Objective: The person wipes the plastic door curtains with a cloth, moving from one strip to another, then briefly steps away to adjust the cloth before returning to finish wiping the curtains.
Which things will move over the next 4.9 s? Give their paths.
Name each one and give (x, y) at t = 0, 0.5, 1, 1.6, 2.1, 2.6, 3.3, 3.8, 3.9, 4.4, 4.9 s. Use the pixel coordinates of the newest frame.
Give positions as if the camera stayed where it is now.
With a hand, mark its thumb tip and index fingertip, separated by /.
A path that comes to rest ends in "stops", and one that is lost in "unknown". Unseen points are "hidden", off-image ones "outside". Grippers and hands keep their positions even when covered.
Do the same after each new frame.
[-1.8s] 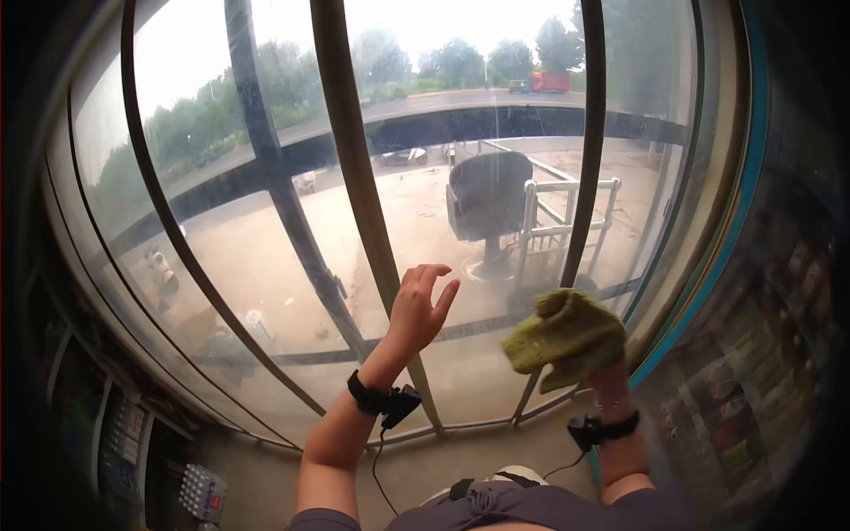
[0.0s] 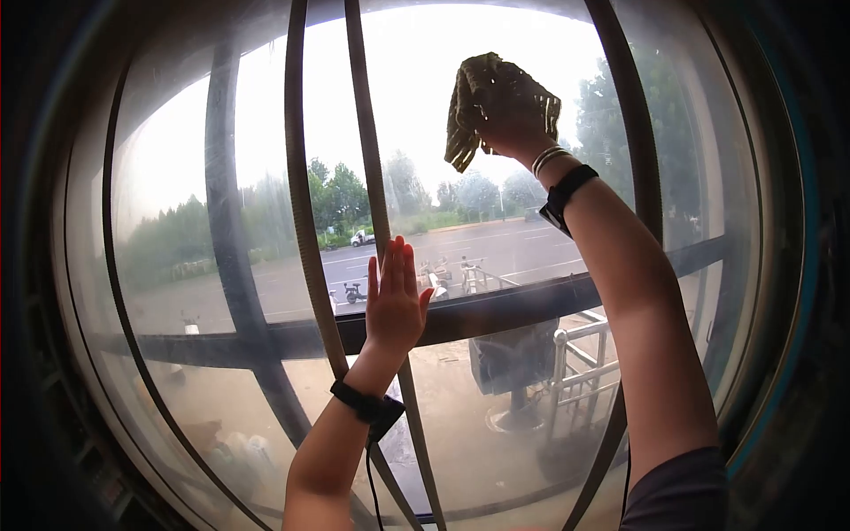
olive green cloth: (494, 104) (559, 87) (477, 79) (449, 63) (521, 51) (431, 53) (544, 82) (559, 313) (539, 344) (503, 98) (445, 341)
left hand: (429, 285)/(404, 244) (413, 252)/(393, 225) (398, 184)/(368, 155) (427, 203)/(384, 148) (429, 203)/(382, 150) (426, 202)/(383, 148) (426, 203)/(384, 146) (424, 220)/(388, 160) (422, 250)/(390, 185) (420, 368)/(401, 313) (405, 347)/(397, 316)
right hand: (468, 102)/(475, 68) (532, 84)/(541, 63) (438, 87)/(443, 57) (444, 61)/(434, 48) (492, 44)/(502, 42) (404, 53)/(400, 33) (516, 86)/(524, 64) (541, 317)/(536, 288) (539, 343)/(528, 315) (455, 112)/(473, 81) (432, 371)/(417, 354)

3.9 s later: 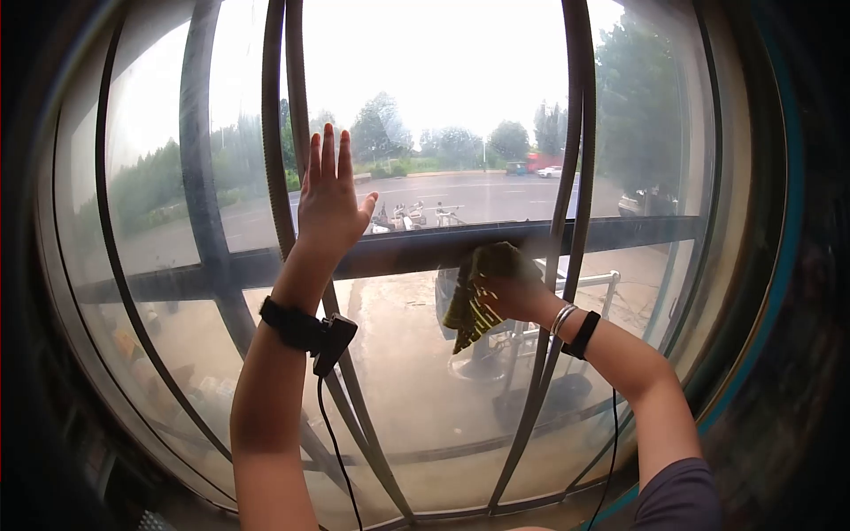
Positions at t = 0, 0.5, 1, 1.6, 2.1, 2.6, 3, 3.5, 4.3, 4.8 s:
olive green cloth: (483, 289) (471, 49) (390, 277) (433, 66) (218, 38) (266, 313) (217, 97) (151, 47) (261, 14) (140, 73)
left hand: (370, 188)/(341, 126) (364, 301)/(348, 246) (349, 279)/(342, 248) (349, 283)/(346, 256) (302, 316)/(299, 289) (209, 301)/(197, 282) (149, 257)/(138, 231) (121, 190)/(117, 161) (138, 213)/(129, 170) (143, 205)/(131, 169)
right hand: (483, 288)/(475, 260) (422, 60)/(444, 31) (376, 305)/(364, 288) (400, 67)/(402, 38) (216, 46)/(220, 7) (248, 310)/(230, 293) (213, 101)/(223, 65) (131, 73)/(136, 77) (245, 15)/(254, 8) (134, 84)/(136, 82)

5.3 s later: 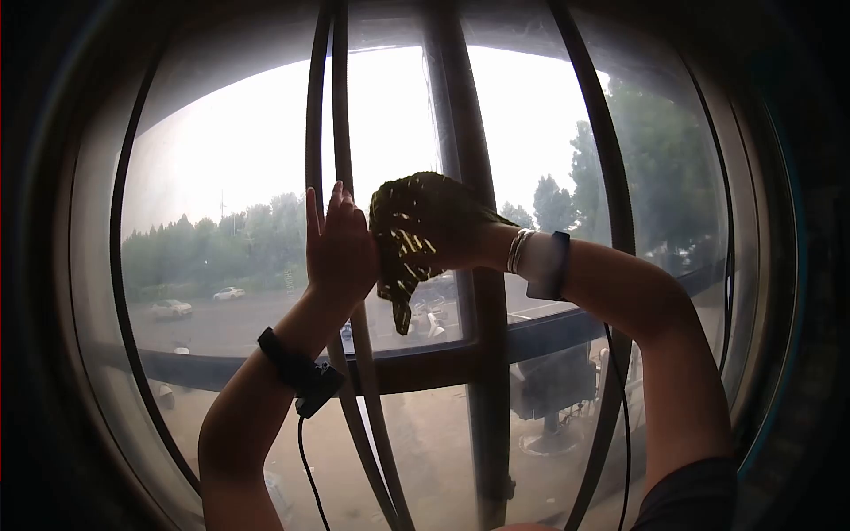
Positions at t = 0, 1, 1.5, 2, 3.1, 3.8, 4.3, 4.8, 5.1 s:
olive green cloth: (420, 232) (413, 411) (417, 273) (565, 246) (424, 392) (467, 397) (546, 486) (502, 410) (426, 470)
left hand: (367, 233)/(356, 199) (345, 346)/(355, 313) (386, 404)/(383, 359) (400, 427)/(386, 373) (394, 439)/(379, 395) (401, 499)/(394, 464) (409, 493)/(401, 460) (396, 489)/(391, 461) (380, 486)/(367, 457)
right hand: (406, 244)/(385, 195) (404, 431)/(384, 407) (414, 289)/(404, 253) (515, 257)/(532, 219) (420, 389)/(415, 361) (476, 393)/(480, 361) (520, 488)/(534, 469) (508, 390)/(477, 381) (414, 458)/(401, 446)

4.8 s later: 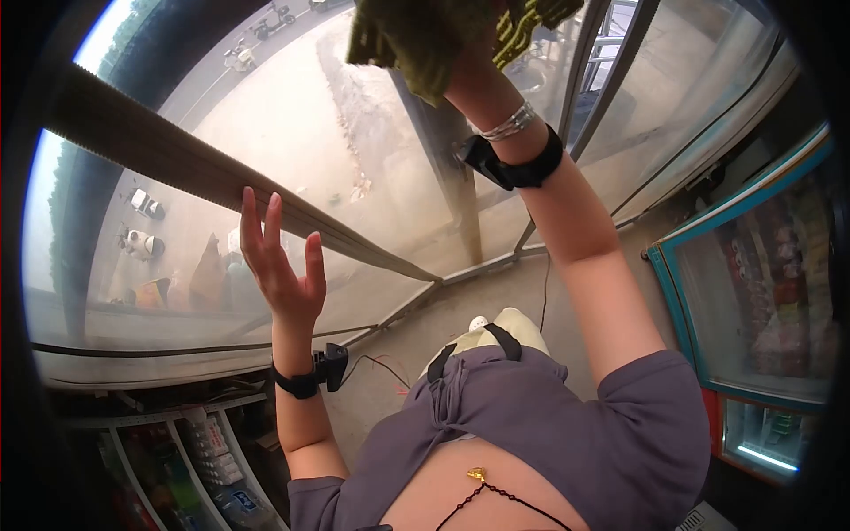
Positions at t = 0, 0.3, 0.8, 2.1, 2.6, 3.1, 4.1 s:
olive green cloth: (445, 33) (345, 168) (489, 195) outside hidden hidden hidden
left hand: (309, 230)/(276, 193) (279, 247)/(241, 210) (313, 263)/(286, 230) (609, 92)/(607, 42) (643, 81)/(639, 37) (703, 100)/(688, 1) unknown
right hand: outside (318, 158)/(296, 146) (474, 200)/(467, 185) unknown

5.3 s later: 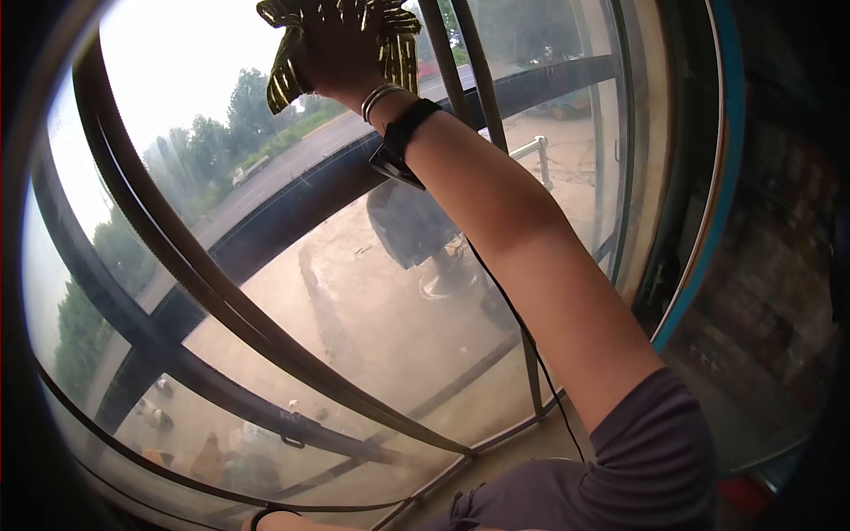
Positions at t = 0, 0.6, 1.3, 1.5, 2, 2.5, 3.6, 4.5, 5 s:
olive green cloth: hidden (211, 166) (366, 295) (414, 150) (434, 111) (334, 329) (469, 285) (340, 345) (417, 328)

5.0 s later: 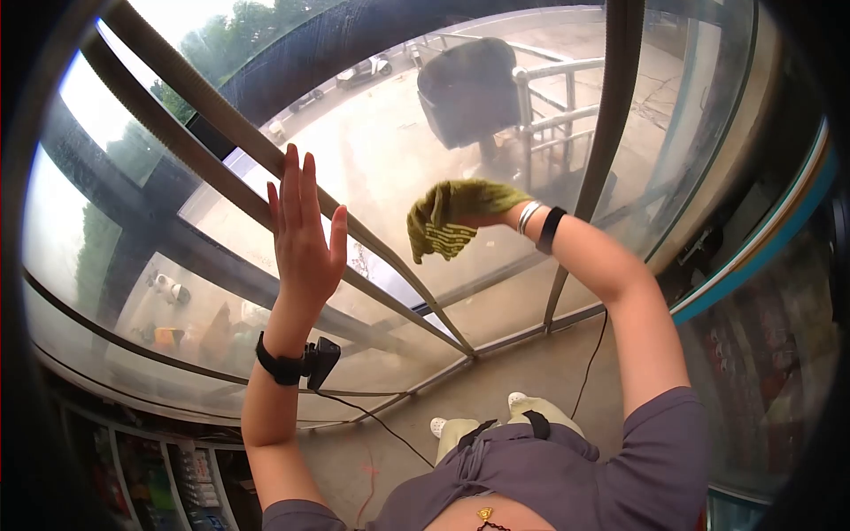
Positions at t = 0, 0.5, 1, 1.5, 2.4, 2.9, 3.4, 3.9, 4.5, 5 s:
olive green cloth: (454, 215) (505, 210) (542, 207) (516, 28) (476, 278) (410, 54) (389, 228) (474, 283) outside (454, 262)

